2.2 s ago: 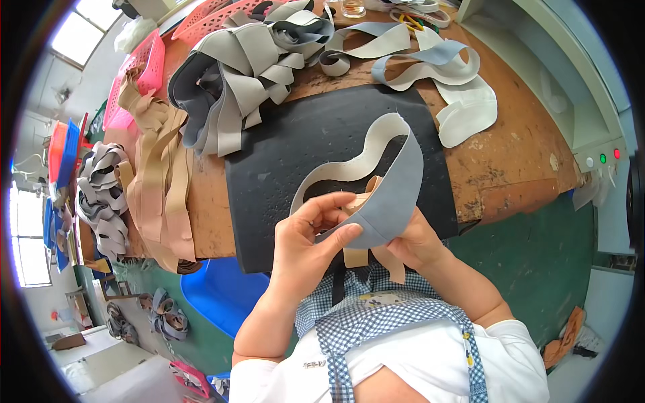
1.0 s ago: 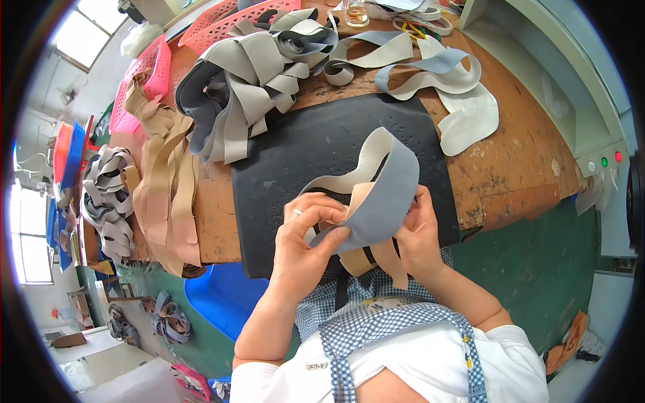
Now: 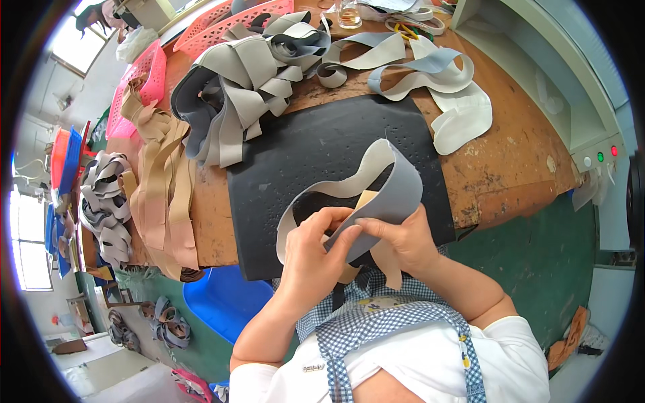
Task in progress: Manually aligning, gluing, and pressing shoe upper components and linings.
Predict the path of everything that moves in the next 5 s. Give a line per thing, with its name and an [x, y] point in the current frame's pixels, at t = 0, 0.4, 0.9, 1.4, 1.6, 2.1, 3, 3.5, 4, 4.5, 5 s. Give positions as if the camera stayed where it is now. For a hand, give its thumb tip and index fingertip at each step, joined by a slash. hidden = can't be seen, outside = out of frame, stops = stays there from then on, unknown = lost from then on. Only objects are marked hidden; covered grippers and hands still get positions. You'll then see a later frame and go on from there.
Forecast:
blue-gray shoe upper loop: [388, 201] [381, 209] [374, 181] [371, 196] [370, 199] [374, 198] [372, 201] [364, 201] [365, 200] [367, 195] [329, 204]
tan lining strip: [381, 257] [384, 247] [340, 276] [292, 191] [289, 198] [282, 206] [287, 210] [287, 216] [291, 216] [292, 218] [323, 176]
left hand: [357, 231]/[350, 219] [350, 242]/[345, 228] [339, 218]/[335, 209] [331, 221]/[329, 213] [343, 224]/[340, 212] [359, 217]/[354, 213] [366, 211]/[363, 217] [360, 203]/[362, 205] [363, 202]/[367, 203] [366, 244]/[361, 240] [276, 231]/[279, 221]
right hand: [367, 222]/[366, 201] [387, 205]/[382, 187] [361, 199]/[350, 178] [389, 176]/[379, 159] [383, 186]/[375, 169] [384, 176]/[374, 165] [379, 182]/[373, 162] [379, 180]/[375, 169] [371, 184]/[374, 178] [376, 148]/[388, 135] [345, 205]/[356, 176]

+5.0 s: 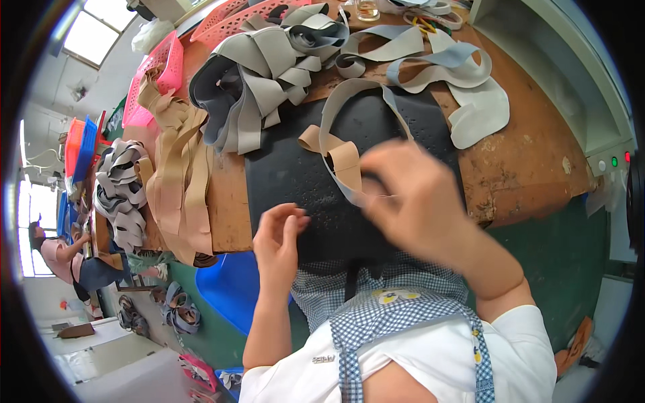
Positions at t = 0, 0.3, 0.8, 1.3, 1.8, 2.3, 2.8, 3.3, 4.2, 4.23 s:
blue-gray shoe upper loop: [348, 189] [356, 178] [374, 184] [371, 186] [365, 200] [361, 197] [360, 192] [361, 194] [355, 210] [355, 211]
tan lining strip: [343, 161] [357, 155] [427, 151] [422, 158] [420, 166] [416, 167] [414, 169] stops
left hand: [293, 216]/[296, 207] [333, 191]/[349, 181] [357, 183]/[367, 161] [342, 190]/[363, 180] [368, 208]/[364, 183] [370, 207]/[361, 190] [368, 200]/[361, 183] [364, 197]/[360, 185] [368, 197]/[373, 166] [369, 198]/[371, 167]
right hand: [364, 191]/[376, 162] [379, 197]/[385, 186] [411, 208]/[414, 199] [393, 229]/[401, 218] [389, 237]/[397, 228] [390, 228]/[395, 223] [391, 219]/[396, 219] [389, 220]/[391, 217] [382, 229]/[384, 227] [383, 229]/[385, 226]

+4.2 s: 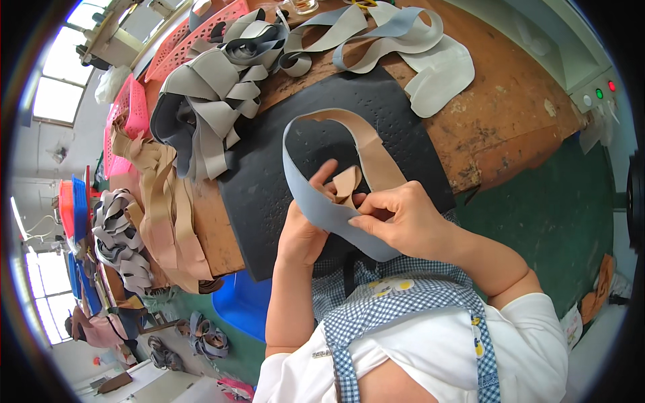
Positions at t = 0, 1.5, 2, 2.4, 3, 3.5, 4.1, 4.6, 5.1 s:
blue-gray shoe upper loop: [324, 212] [336, 203] [332, 201] [331, 198] [329, 198] [334, 203] [345, 213] [342, 220] [345, 246]
tan lining strip: [375, 158] [376, 163] [376, 163] [374, 161] [374, 161] [371, 162] [365, 153] [370, 160] [398, 202]
left hand: [334, 196]/[334, 163] [342, 216]/[339, 206] [335, 211]/[334, 203] [333, 211]/[329, 205] [328, 206]/[321, 205] [311, 197]/[310, 194] [308, 198]/[307, 197] [302, 195]/[298, 190] [287, 180]/[304, 173]
right hand: [356, 223]/[359, 220] [361, 226]/[362, 226] [359, 225]/[360, 219] [355, 216]/[357, 216] [351, 211]/[358, 214] [352, 214]/[362, 214] [337, 204]/[339, 199] [334, 211]/[335, 206] [325, 86]/[322, 118]

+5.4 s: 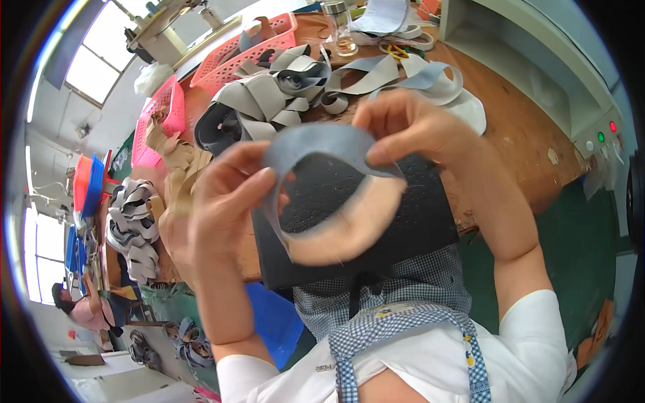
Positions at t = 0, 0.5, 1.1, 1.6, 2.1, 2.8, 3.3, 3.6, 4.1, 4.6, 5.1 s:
blue-gray shoe upper loop: [322, 143] [374, 206] [348, 179] [348, 182] [345, 182] [347, 197] [350, 200] [349, 200] [332, 188] [331, 187] [332, 163]
tan lining strip: [358, 227] [378, 234] [401, 199] [401, 198] [398, 199] [400, 199] [399, 199] [398, 201] [395, 205] [393, 205] [319, 242]
left hand: [270, 174]/[279, 157] [351, 260]/[357, 242] [358, 262]/[365, 247] [358, 256]/[363, 247] [361, 251]/[363, 243] [357, 246]/[358, 241] [362, 253]/[357, 241] [363, 255]/[356, 244] [360, 274]/[364, 254] [348, 254]/[354, 245] [314, 259]/[313, 255]
right hand: [373, 165]/[355, 149] [401, 230]/[391, 222] [400, 244]/[387, 233] [396, 243]/[388, 233] [388, 241]/[380, 233] [387, 244]/[379, 230] [386, 249]/[378, 236] [385, 249]/[377, 235] [378, 268]/[372, 247] [379, 267]/[370, 250] [385, 250]/[379, 235]

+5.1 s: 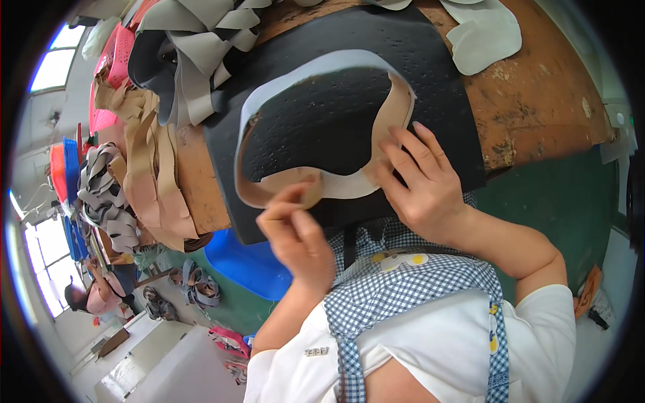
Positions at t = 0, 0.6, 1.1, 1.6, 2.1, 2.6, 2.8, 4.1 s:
blue-gray shoe upper loop: [307, 73] [331, 164] [320, 158] [322, 163] [306, 187] [278, 190] [269, 188] [297, 200]
tan lining strip: [297, 186] [275, 182] [292, 194] [287, 192] [270, 220] [321, 215] [317, 213] [354, 194]
left hand: [293, 210]/[291, 205] [228, 211]/[232, 202] [275, 226]/[270, 216] [331, 207]/[322, 190] [284, 211]/[281, 204] [319, 229]/[295, 199] [308, 223]/[284, 198] [333, 225]/[315, 197]
right hand: [390, 193]/[381, 173] [371, 186]/[358, 170] [329, 197]/[322, 174] [335, 190]/[336, 181] [333, 207]/[307, 181] [312, 198]/[302, 177] [314, 193]/[304, 178] [345, 193]/[331, 175]

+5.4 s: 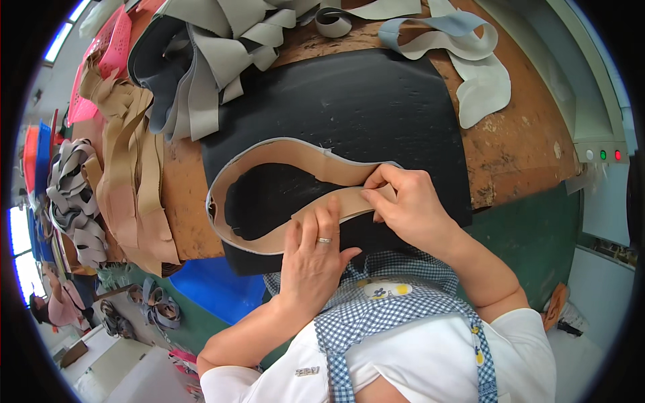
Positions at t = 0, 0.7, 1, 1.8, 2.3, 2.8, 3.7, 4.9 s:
blue-gray shoe upper loop: [307, 149] [328, 142] [333, 134] [338, 133] [335, 127] [334, 128] [360, 102] [367, 102]
tan lining strip: [338, 205] [355, 184] [356, 175] [357, 168] [355, 162] [353, 161] [390, 147] [392, 143]
left hand: [355, 253]/[331, 203] [355, 250]/[353, 200] [355, 249]/[360, 198] [374, 244]/[375, 187] [385, 235]/[388, 178] [379, 218]/[378, 175] [364, 244]/[375, 221] [366, 228]/[375, 222]
right hand: [367, 194]/[371, 192] [390, 191]/[392, 188] [391, 187]/[393, 185] [393, 189]/[405, 194] [402, 179]/[419, 185] [404, 173]/[408, 168] [407, 233]/[400, 218] [398, 234]/[390, 224]

